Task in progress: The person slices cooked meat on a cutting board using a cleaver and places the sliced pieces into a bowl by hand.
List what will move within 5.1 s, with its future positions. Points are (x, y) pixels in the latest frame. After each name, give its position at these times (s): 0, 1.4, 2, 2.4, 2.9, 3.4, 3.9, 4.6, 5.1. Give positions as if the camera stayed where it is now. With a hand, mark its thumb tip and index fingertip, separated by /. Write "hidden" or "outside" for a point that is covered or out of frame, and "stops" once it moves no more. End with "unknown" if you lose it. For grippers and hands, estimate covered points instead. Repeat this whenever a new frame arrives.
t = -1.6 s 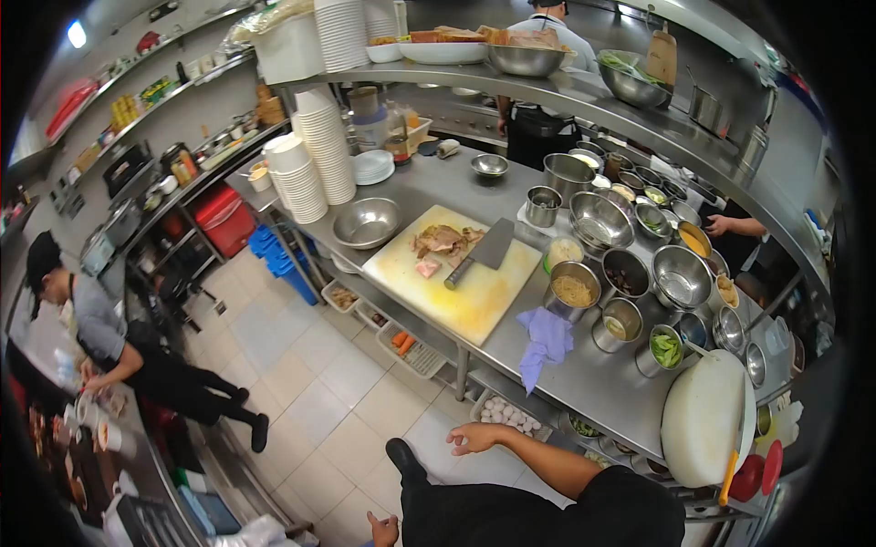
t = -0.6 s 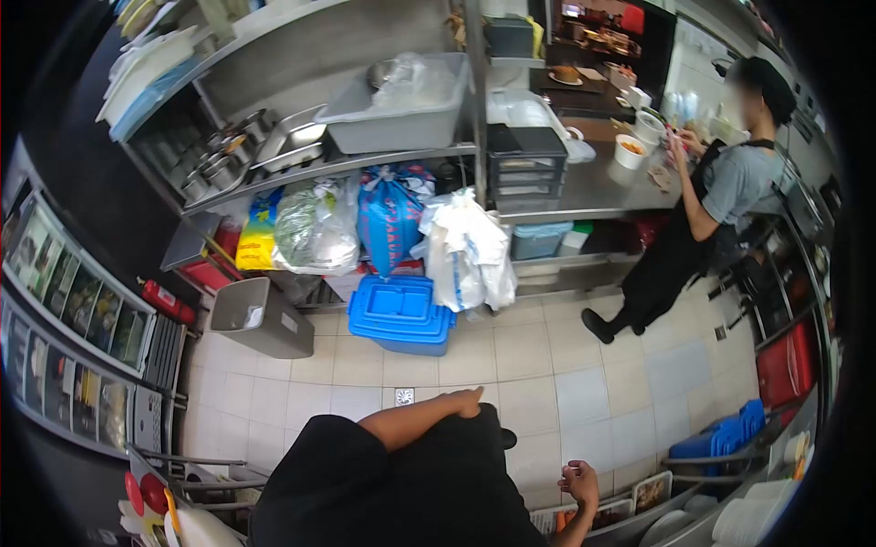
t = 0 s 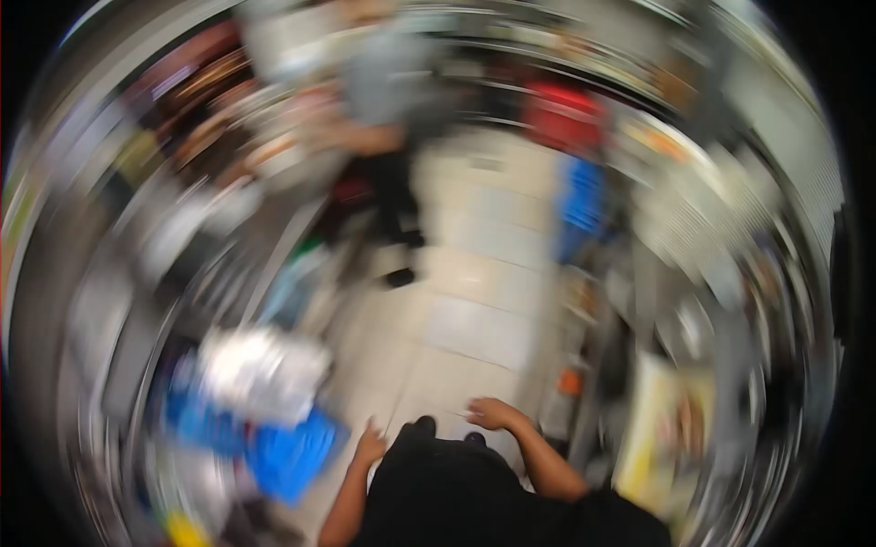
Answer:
steel cleaver: hidden (668, 504) (636, 509) (631, 517) (633, 519) (634, 516) (638, 514) stops
flat pinkish-brown piece of cooked meat: hidden (685, 431) (706, 406) (647, 473) (643, 479) stops
left hand: (385, 430)/(375, 412) (685, 443)/(698, 436) (721, 396)/(722, 402) (647, 482)/(657, 484) (673, 442)/(689, 445) (677, 446)/(699, 444) (675, 441)/(699, 437) (689, 459)/(693, 458) (666, 468)/(684, 464)
right hand: (465, 417)/(471, 411) (651, 511)/(651, 511) (622, 518)/(623, 515) (615, 538)/(624, 534) (617, 536)/(615, 537) (618, 532)/(615, 534) (609, 529)/(617, 528) (611, 522)/(614, 524) (614, 524)/(621, 524)

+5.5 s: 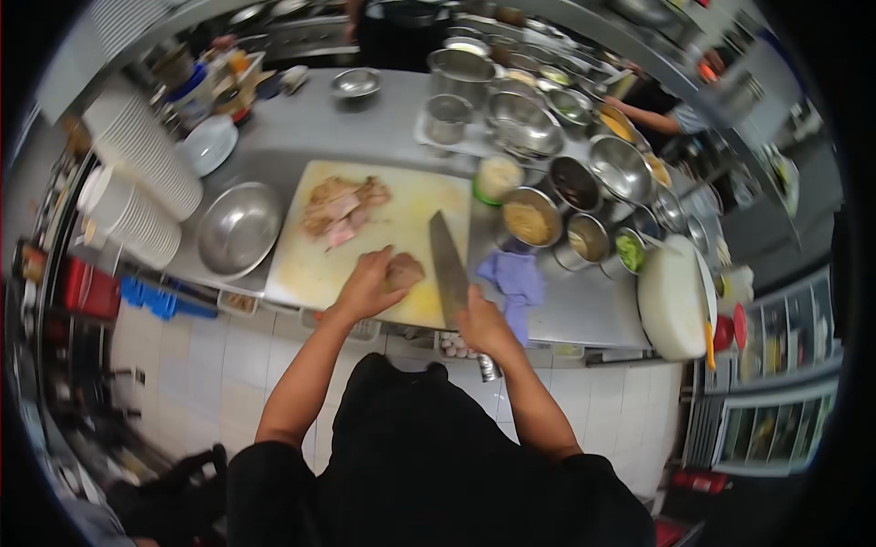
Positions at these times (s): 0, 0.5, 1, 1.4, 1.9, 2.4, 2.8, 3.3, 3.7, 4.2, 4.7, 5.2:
steel cleaver: (450, 278) (444, 278) (429, 285) (420, 272) (429, 279) (438, 274) (442, 272) (428, 292) (420, 292) (412, 284) (409, 287) (402, 281)
left hand: (401, 291)/(391, 247) (397, 299)/(395, 261) (403, 275)/(405, 270) (399, 275)/(399, 271) (403, 265)/(406, 263) (395, 267)/(399, 258) (401, 279)/(399, 267) (395, 301)/(396, 277) (391, 282)/(395, 274) stops
right hand: (465, 312)/(471, 303) (463, 302)/(473, 293) (472, 323)/(469, 308) (456, 307)/(455, 295) (465, 314)/(468, 300) (459, 306)/(467, 298) (466, 303)/(476, 295) (454, 319)/(465, 316) (457, 329)/(460, 320) (448, 323)/(450, 314) (446, 326)/(447, 317) (431, 317)/(436, 309)

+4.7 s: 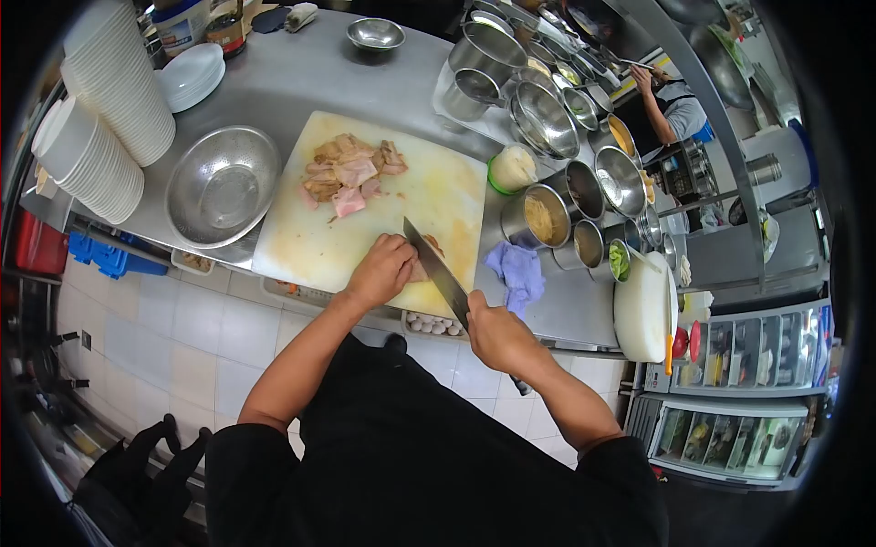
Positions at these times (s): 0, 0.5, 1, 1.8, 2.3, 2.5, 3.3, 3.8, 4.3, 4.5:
steel cleaver: (442, 278) (432, 269) (425, 266) (414, 261) (416, 266) (411, 266) (415, 267) (416, 274) (416, 281) (415, 271)
left hand: (412, 261)/(412, 257) (406, 262)/(410, 257) (403, 262)/(406, 257) (397, 264)/(402, 260) (397, 265)/(400, 260) (394, 270)/(398, 266) stops
right hand: (482, 324)/(481, 315) (464, 313)/(468, 304) (450, 314)/(456, 304) (432, 311)/(440, 300) (431, 301)/(445, 296) (424, 306)/(435, 302) (440, 304)/(449, 297) (443, 322)/(448, 309) (438, 326)/(446, 315) (428, 311)/(439, 305)

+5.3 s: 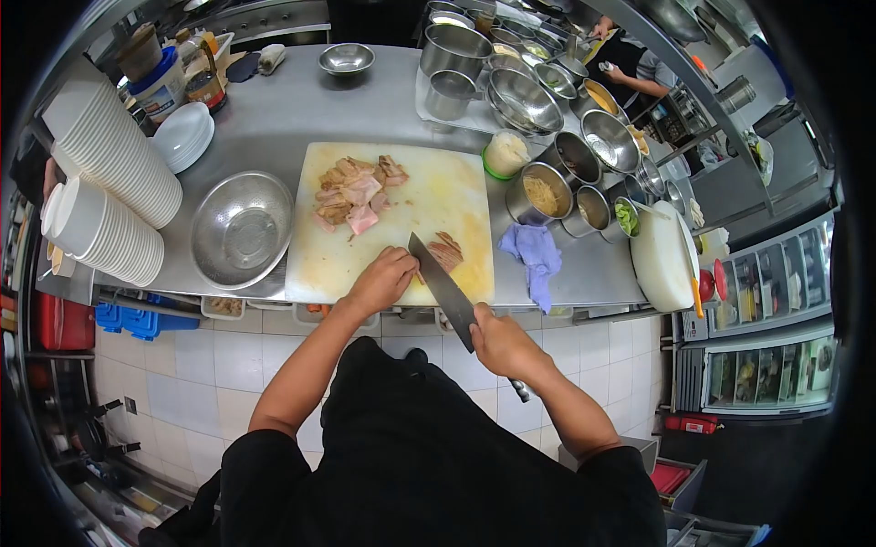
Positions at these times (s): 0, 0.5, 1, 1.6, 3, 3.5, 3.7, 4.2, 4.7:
steel cleaver: (446, 294) (449, 285) (450, 291) (453, 281) (427, 271) (422, 270) (426, 269) (418, 274) (426, 283)
browned chunk of cooked meat: (391, 171) (391, 171) (392, 168) (415, 199) (408, 265) (406, 268) stops
left hand: (412, 273)/(415, 268) (392, 248)/(395, 241) (406, 176)/(395, 168) (410, 192)/(415, 187) (399, 262)/(400, 259) stops
right hand: (477, 326)/(484, 321) (469, 322)/(477, 317) (475, 325)/(480, 318) (472, 314)/(480, 308) (458, 306)/(463, 301) (450, 306)/(457, 300) (454, 303)/(464, 298) (448, 311)/(452, 304) (458, 313)/(465, 307)

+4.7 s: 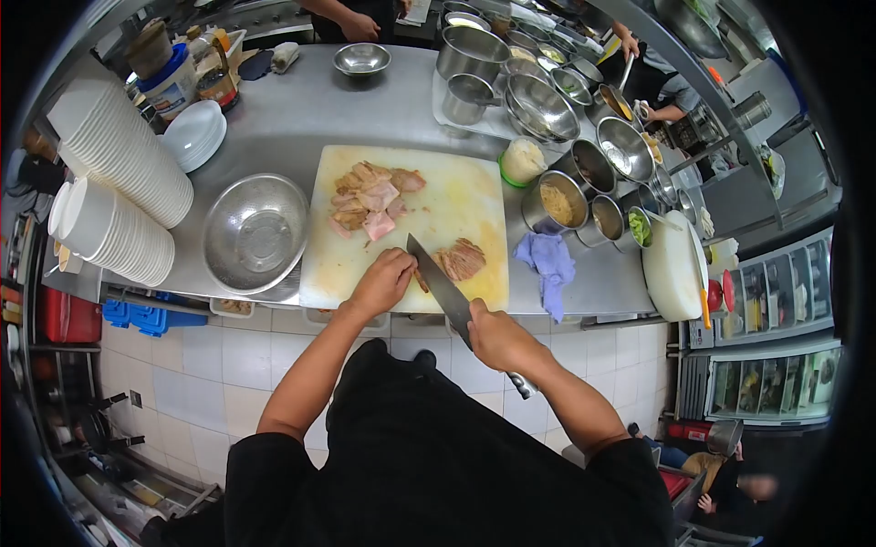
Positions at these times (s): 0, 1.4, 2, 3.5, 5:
steel cleaver: (443, 293) (447, 306) (482, 284) (478, 278) (444, 282)
small piece of cooked meat: (408, 179) (409, 170) (430, 160) (434, 281) (429, 290)
left hand: (410, 270)/(412, 266) (430, 187)/(424, 177) (439, 170)/(428, 162) (439, 296)/(429, 264) (422, 285)/(423, 282)
right hand: (475, 324)/(481, 317) (477, 338)/(479, 330) (506, 320)/(500, 308) (510, 298)/(514, 291) (487, 308)/(489, 296)

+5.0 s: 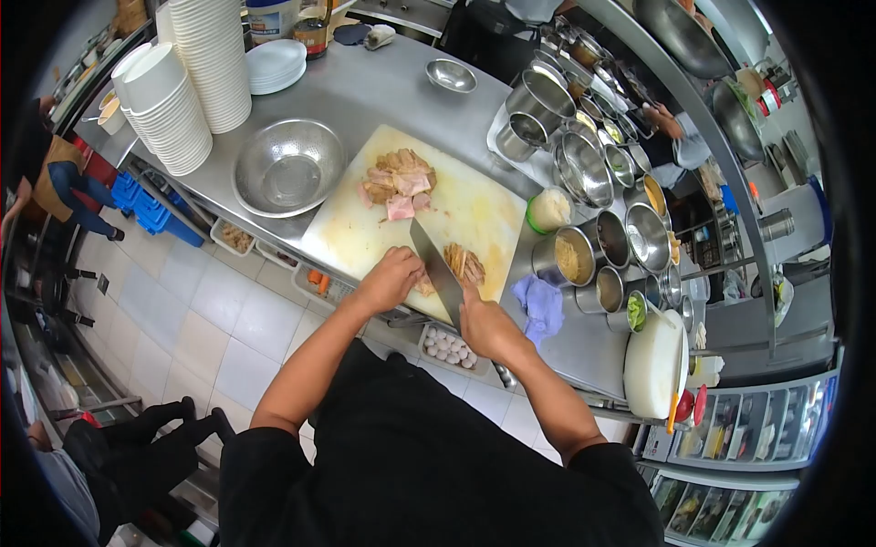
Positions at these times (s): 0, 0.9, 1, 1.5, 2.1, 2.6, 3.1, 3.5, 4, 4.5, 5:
steel cleaver: (439, 278) (427, 279) (429, 280) (447, 281) (467, 281) (471, 282) (474, 278) (468, 277) (461, 285) (440, 292) (470, 273)
pale tan piece of cooked meat: hidden hidden hidden hidden hidden (392, 158) (400, 146) (413, 213) (420, 274) (417, 277) (404, 271)
left hand: (418, 275)/(420, 273) (409, 277)/(411, 275) (409, 277)/(411, 275) (400, 255)/(401, 251) (424, 193)/(433, 177) (394, 160)/(396, 149) (399, 158)/(400, 144) (403, 193)/(405, 192) (405, 264)/(403, 244) (406, 268)/(414, 258) (393, 263)/(402, 248)
right hand: (470, 317)/(476, 308) (448, 321)/(456, 317) (455, 318)/(463, 316) (466, 313)/(475, 311) (485, 318)/(486, 316) (490, 316)/(490, 314) (492, 315)/(493, 312) (487, 315)/(489, 313) (484, 324)/(489, 321) (467, 344)/(467, 330) (482, 315)/(488, 313)

